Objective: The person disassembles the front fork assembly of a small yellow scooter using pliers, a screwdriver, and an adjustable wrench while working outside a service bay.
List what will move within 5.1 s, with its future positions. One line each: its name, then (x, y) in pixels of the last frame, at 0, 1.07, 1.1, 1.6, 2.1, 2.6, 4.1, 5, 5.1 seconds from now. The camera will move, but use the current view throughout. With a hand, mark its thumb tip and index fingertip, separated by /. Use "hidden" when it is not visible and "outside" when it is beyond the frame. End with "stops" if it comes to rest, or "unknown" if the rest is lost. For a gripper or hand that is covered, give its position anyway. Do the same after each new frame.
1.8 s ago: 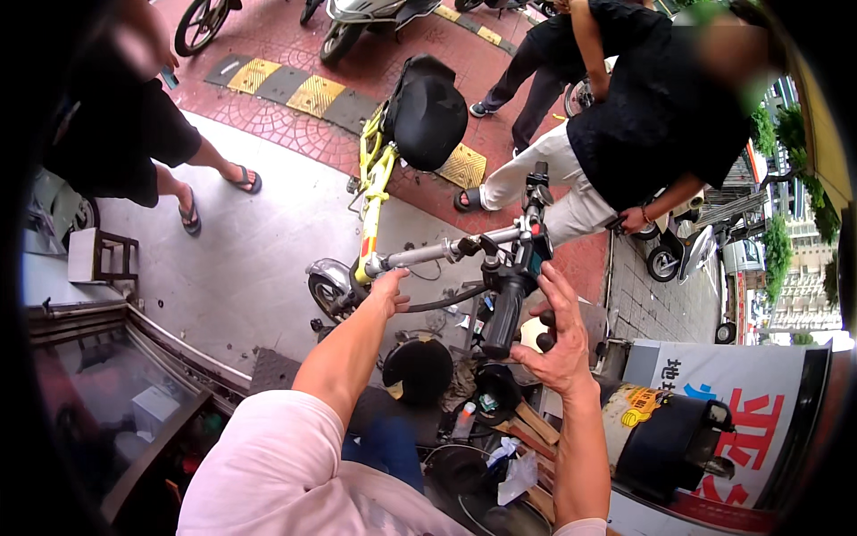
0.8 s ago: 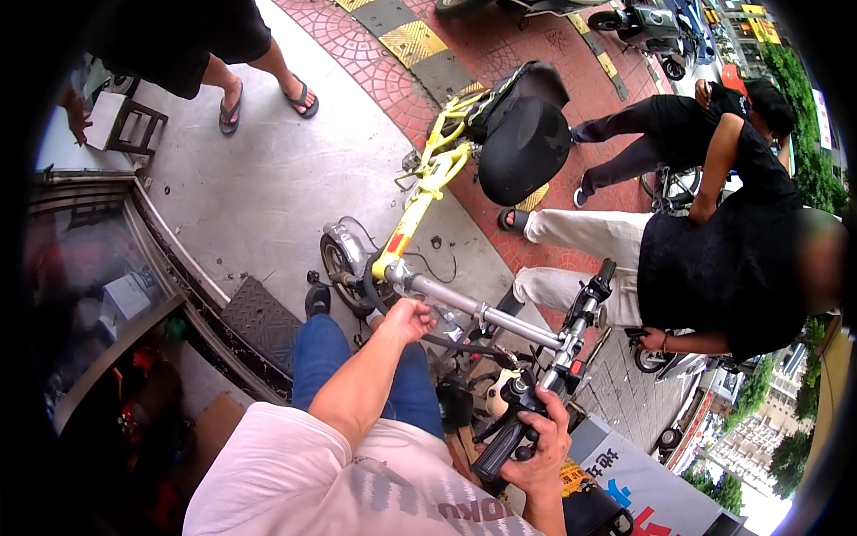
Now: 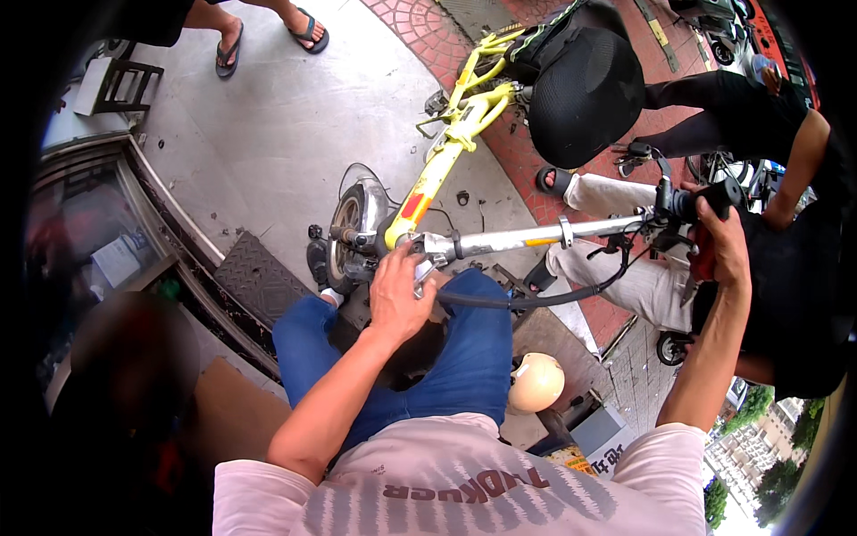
red-handled pliers: (702, 255) (601, 325) (600, 322) (603, 353) (518, 252) (483, 216) (476, 248) (459, 185) (455, 187)
silver folding scooter stem with handlebar: (529, 237) (493, 218) (490, 215) (489, 231) (490, 227) (493, 222) (474, 200) (441, 202) (438, 206)
left hand: (431, 282)/(420, 257) (436, 214)/(441, 215) (436, 215)/(441, 215) (438, 225)/(446, 224) (434, 219)/(451, 224) (433, 209)/(442, 217) (441, 213)/(447, 215) (428, 221)/(445, 213) (429, 225)/(444, 217)
right hand: (700, 197)/(687, 189) (618, 300)/(614, 297) (618, 300)/(615, 297) (629, 368)/(654, 358) (563, 258)/(569, 236) (534, 203)/(527, 187) (527, 233)/(526, 237) (508, 155)/(501, 152) (506, 150)/(502, 157)

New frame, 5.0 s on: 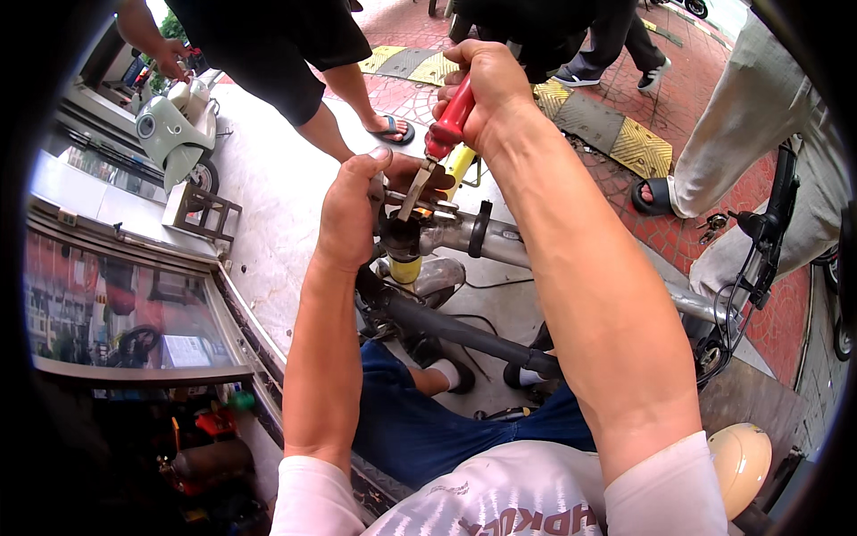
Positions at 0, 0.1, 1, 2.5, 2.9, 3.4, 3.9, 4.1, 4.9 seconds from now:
red-handled pliers: (443, 135) (441, 142) (406, 171) (539, 307) (493, 335) (540, 335) (527, 341) (514, 328) hidden
silver folding scooter stem with handlebar: (506, 243) (501, 242) (694, 204) (598, 270) (718, 198) (664, 207) (713, 181) (555, 249) hidden
left hand: (375, 154)/(433, 170) (374, 155)/(432, 173) (330, 175)/(385, 188) (405, 157)/(430, 177) (414, 184)/(424, 201) (398, 175)/(409, 201) (404, 187)/(409, 203) (432, 179)/(429, 190) (393, 222)/(395, 192)
right hand: (454, 53)/(454, 62) (453, 54)/(460, 68) (421, 56)/(434, 28) (593, 250)/(576, 251) (531, 280)/(519, 279) (554, 286)/(539, 274) (553, 276)/(540, 272) (549, 257)/(528, 257) (320, 373)/(340, 357)

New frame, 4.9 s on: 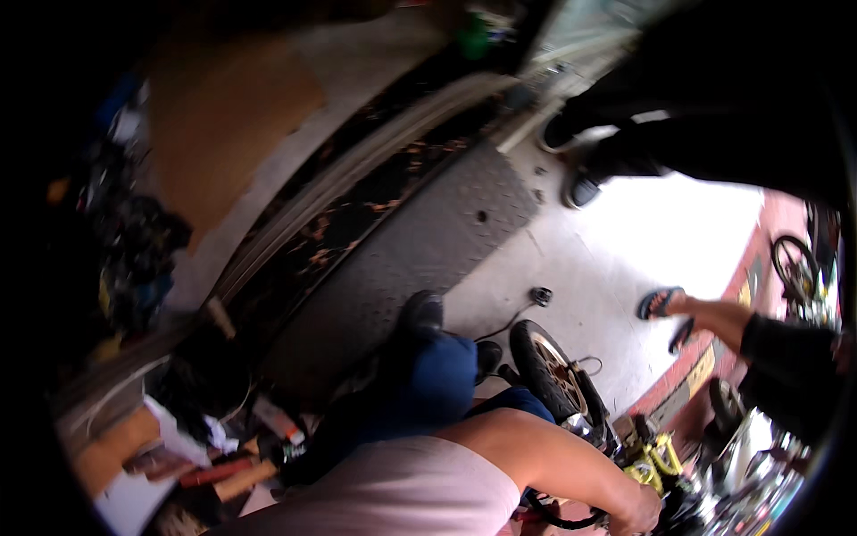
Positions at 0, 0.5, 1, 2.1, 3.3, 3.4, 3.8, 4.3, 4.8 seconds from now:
red-handled pliers: hidden hidden hidden (84, 299) hidden hidden hidden (526, 519) (703, 419)
yellow T-handle hex screwdriver: hidden hidden hidden hidden (61, 145) hidden hidden (118, 483) outside
left hand: (624, 532)/(638, 508) (391, 486)/(412, 390) unknown
right hand: (576, 409)/(572, 390) (178, 152)/(365, 90) unknown

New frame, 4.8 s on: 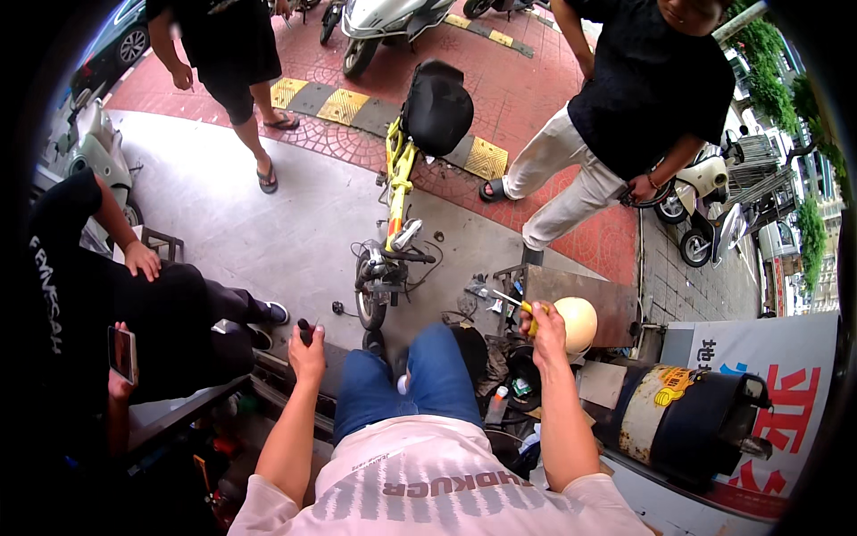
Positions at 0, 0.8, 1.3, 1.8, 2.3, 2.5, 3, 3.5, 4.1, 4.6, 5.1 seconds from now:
red-handled pliers: (305, 332) (405, 241) (398, 227) (392, 228) stops
yellow T-handle hex screwdriver: (528, 312) (427, 188) (429, 188) (436, 226) (431, 244) (429, 246) (429, 247) (435, 245) (436, 244) (437, 244) (432, 249)
silver folding scooter stem with handlebar: (399, 248) (394, 251) (376, 231) (389, 254) (379, 272) stops
left hand: (317, 329)/(307, 331) (408, 243)/(402, 230) (402, 226)/(399, 220) (406, 241)/(394, 225) stops
right hand: (535, 304)/(529, 306) (427, 177)/(426, 184) (431, 177)/(430, 183) (437, 215)/(434, 223) (432, 233)/(435, 244) (431, 234)/(435, 245) (431, 235)/(434, 246) (437, 233)/(435, 243) (439, 232)/(438, 243) (439, 232)/(438, 243) (432, 239)/(429, 249)

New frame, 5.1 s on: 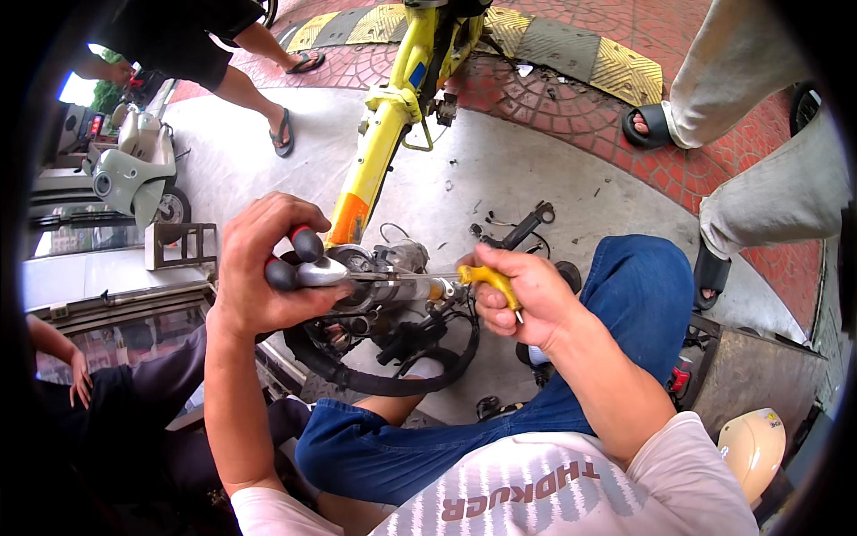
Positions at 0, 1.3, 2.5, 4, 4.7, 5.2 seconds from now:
red-handled pliers: (293, 260) (297, 252) (297, 238) (491, 120) (408, 159) (385, 145)
yellow T-handle hex screwdriver: (477, 275) (478, 283) (475, 281) (544, 261) stops
silver folding scooter stem with handlebar: (418, 288) (412, 293) (406, 303) (392, 328) (407, 304) (401, 307)
left hand: (333, 288)/(316, 231) (333, 281)/(318, 229) (339, 284)/(321, 219) (319, 225)/(320, 229) (312, 228)/(323, 236) (337, 246)/(340, 245)
right hand: (480, 245)/(469, 275) (491, 315)/(465, 284) (469, 298)/(460, 275) (424, 73)/(442, 78) (459, 61)/(446, 39) (366, 51)/(369, 69)

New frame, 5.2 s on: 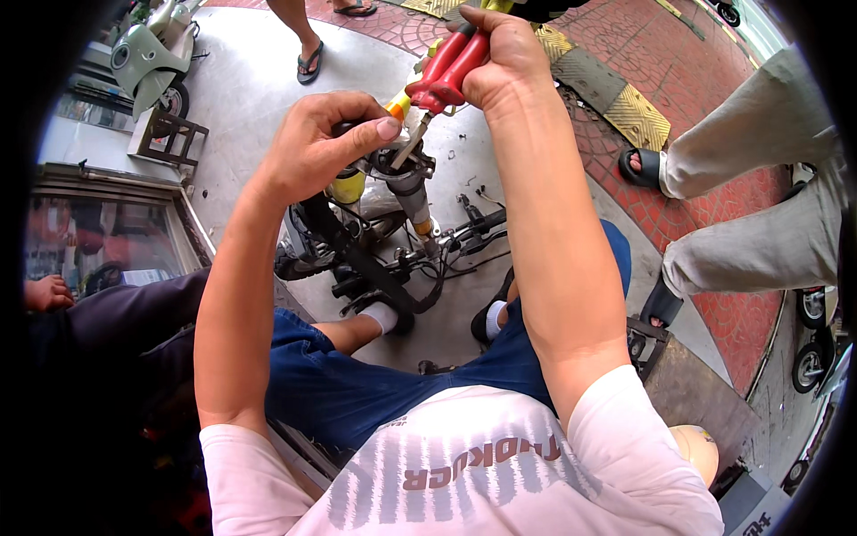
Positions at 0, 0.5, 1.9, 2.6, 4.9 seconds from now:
red-handled pliers: (439, 83) (442, 87) (471, 96) (469, 81) (668, 329)
silver folding scooter stem with handlebar: (415, 205) (409, 209) (404, 206) (413, 205) (363, 153)
left hand: (388, 130)/(380, 138) (391, 147)/(378, 132) (379, 121)/(382, 117) (378, 120)/(379, 118) (363, 155)/(349, 139)
right hand: (460, 9)/(454, 23) outside/(462, 11) (523, 30)/(502, 33) (510, 14)/(485, 19) (661, 335)/(663, 323)

